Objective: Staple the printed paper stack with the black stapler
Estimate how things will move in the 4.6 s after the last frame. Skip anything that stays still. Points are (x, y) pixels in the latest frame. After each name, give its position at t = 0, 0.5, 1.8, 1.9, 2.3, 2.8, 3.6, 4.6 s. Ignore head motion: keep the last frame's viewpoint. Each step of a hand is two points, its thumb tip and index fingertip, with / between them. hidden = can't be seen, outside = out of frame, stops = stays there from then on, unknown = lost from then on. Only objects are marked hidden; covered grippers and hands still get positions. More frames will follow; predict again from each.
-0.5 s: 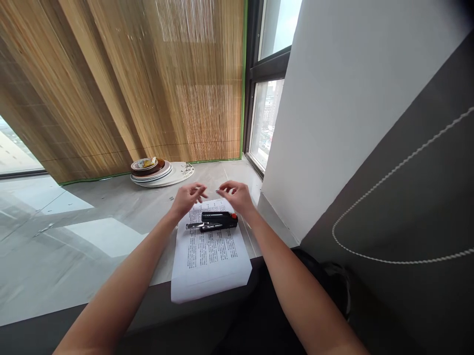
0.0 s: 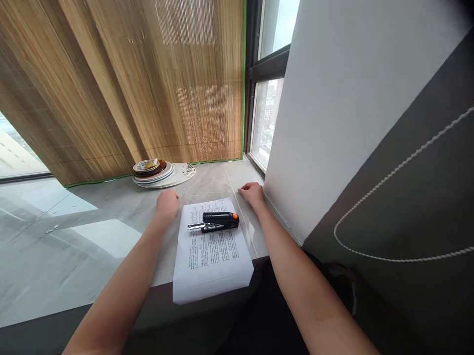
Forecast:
black stapler: (219, 221) (219, 221) (228, 201) (228, 202) (227, 203) (227, 204) (236, 205) (221, 211)
short strip of staples: hidden hidden (205, 189) (209, 193) (213, 200) hidden hidden hidden
left hand: (176, 203)/(178, 203) (180, 199)/(176, 200) (208, 191)/(207, 188) (211, 194)/(211, 192) (214, 203)/(217, 200) (215, 207)/(219, 204) (214, 209)/(216, 209) (211, 203)/(216, 200)
right hand: (239, 190)/(240, 191) (221, 201)/(221, 195) (223, 204)/(226, 201) (224, 205)/(227, 202) (224, 207)/(228, 205) (225, 209)/(229, 207) (232, 210)/(235, 207) (219, 218)/(219, 214)

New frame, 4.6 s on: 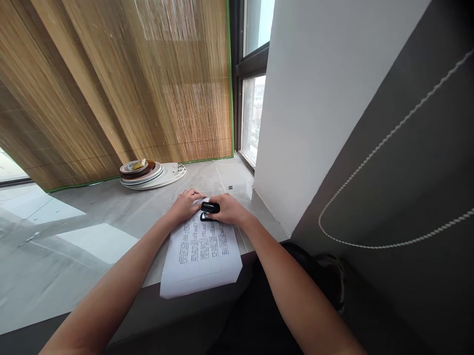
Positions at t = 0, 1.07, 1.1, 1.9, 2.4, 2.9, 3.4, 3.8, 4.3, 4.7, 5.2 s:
black stapler: (211, 210) (234, 195) (234, 195) (232, 197) (229, 196) (229, 196) (228, 197) (236, 185) (229, 210) (224, 212) (224, 212)
short strip of staples: (230, 187) (230, 187) (230, 187) (230, 187) (230, 187) (230, 187) (230, 187) (230, 187) (230, 187) (204, 192) (170, 197)
left hand: (201, 203)/(207, 199) (210, 213)/(223, 206) (210, 213)/(224, 207) (215, 216)/(229, 207) (215, 217)/(230, 208) (215, 218)/(229, 210) (214, 218)/(228, 209) (212, 208)/(220, 198) (189, 191)/(195, 192) (168, 183)/(170, 181) (131, 179)/(127, 181)
right hand: (208, 216)/(209, 213) (226, 195)/(225, 192) (226, 194)/(225, 192) (223, 194)/(221, 194) (220, 196)/(219, 195) (220, 197)/(219, 197) (220, 199)/(218, 195) (232, 188)/(234, 185) (220, 200)/(226, 205) (217, 197)/(215, 191) (174, 206)/(174, 198)

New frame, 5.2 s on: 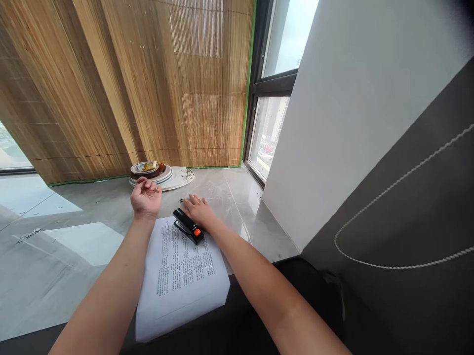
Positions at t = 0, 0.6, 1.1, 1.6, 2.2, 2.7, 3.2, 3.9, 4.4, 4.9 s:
black stapler: (189, 226) (189, 226) (207, 221) (209, 220) (205, 217) (194, 215) (196, 220) (209, 222) stops
short strip of staples: hidden hidden hidden hidden hidden hidden hidden (203, 222) (219, 223) (245, 198)
left hand: (147, 179)/(143, 180) (200, 203)/(206, 203) (200, 235)/(198, 218) (200, 237)/(199, 224) (198, 233)/(196, 217) (172, 210)/(182, 210) (182, 217)/(186, 211) (206, 218)/(197, 213) (219, 222)/(208, 215) unknown
right hand: (185, 210)/(184, 201) (221, 200)/(225, 205) (212, 225)/(206, 215) (226, 215)/(229, 224) (216, 221)/(217, 211) (212, 226)/(203, 225) (208, 231)/(198, 234) (203, 236)/(203, 220) (211, 227)/(210, 227) (240, 198)/(239, 197)

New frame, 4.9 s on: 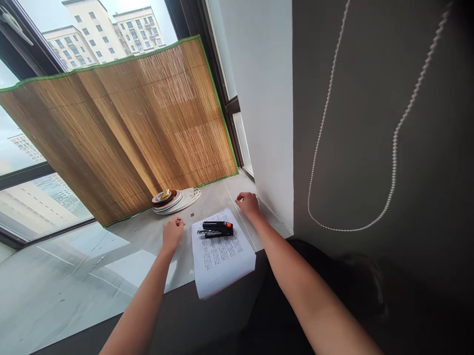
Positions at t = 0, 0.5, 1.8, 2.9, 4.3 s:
black stapler: (217, 230) (217, 230) (214, 226) (214, 230) (237, 204)
short strip of staples: (192, 215) hidden (202, 229) hidden hidden
right hand: (236, 201)/(235, 201) (237, 200)/(234, 199) (216, 231)/(213, 226) (215, 235)/(209, 227) (236, 207)/(230, 201)

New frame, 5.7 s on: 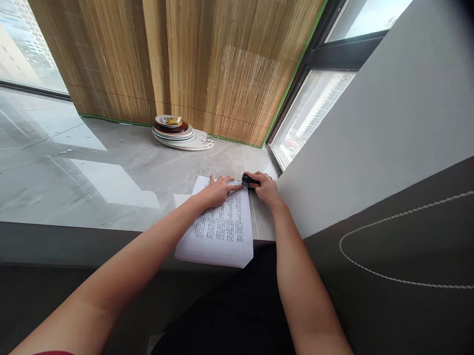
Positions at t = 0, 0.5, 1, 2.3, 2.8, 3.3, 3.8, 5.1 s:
black stapler: (251, 181) (247, 182) (262, 174) (193, 187) (193, 187) (228, 187) (228, 190) (229, 191)
left hand: (226, 191)/(243, 189) (227, 191)/(242, 190) (225, 188)/(239, 189) (156, 161)/(159, 156) (187, 172)/(193, 169) (210, 188)/(205, 181) (198, 183)/(206, 182) unknown
right hand: (254, 184)/(243, 174) (253, 185)/(240, 177) (268, 177)/(268, 163) (190, 170)/(190, 164) (224, 178)/(224, 168) (227, 183)/(228, 179) (226, 195)/(225, 182) (227, 196)/(224, 187)

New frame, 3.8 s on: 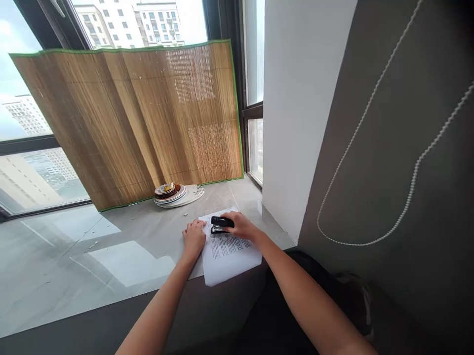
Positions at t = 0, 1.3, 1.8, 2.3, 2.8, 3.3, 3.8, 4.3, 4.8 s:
black stapler: (222, 225) (220, 225) (213, 226) (227, 229) (230, 232) (230, 232) (230, 232) (228, 231) (227, 228)
short strip of staples: hidden hidden hidden hidden hidden (246, 201) (245, 204) (258, 223) (258, 223)
right hand: (223, 229)/(219, 220) (224, 230)/(220, 224) (216, 230)/(207, 231) (223, 231)/(223, 221) (213, 231)/(205, 229) (242, 203)/(242, 202) (242, 205)/(243, 203) (222, 235)/(221, 223) (224, 232)/(226, 227)

